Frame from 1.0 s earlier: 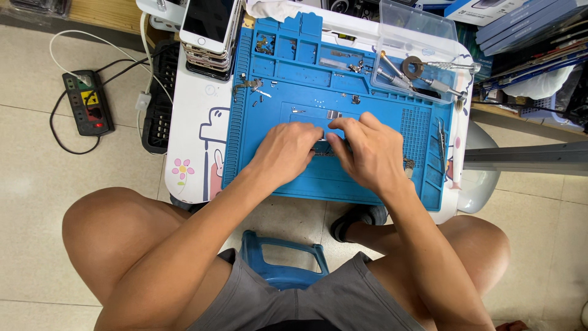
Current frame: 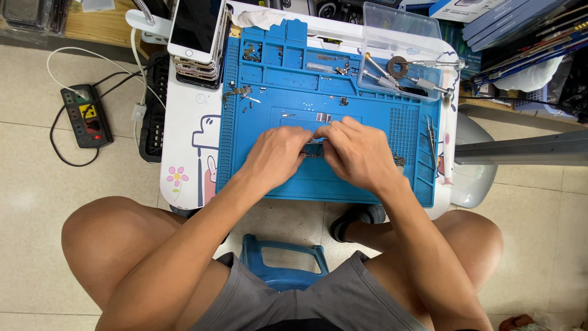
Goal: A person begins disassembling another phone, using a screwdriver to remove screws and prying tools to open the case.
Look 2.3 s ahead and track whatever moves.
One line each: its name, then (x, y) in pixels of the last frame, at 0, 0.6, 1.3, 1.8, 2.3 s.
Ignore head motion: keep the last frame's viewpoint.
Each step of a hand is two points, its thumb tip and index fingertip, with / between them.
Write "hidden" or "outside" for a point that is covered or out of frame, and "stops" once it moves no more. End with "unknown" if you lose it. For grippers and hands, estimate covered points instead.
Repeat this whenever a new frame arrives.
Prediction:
right hand: (327, 139)/(319, 136) (319, 136)/(317, 133) (318, 132)/(317, 124) (323, 131)/(320, 125) (332, 139)/(333, 134)

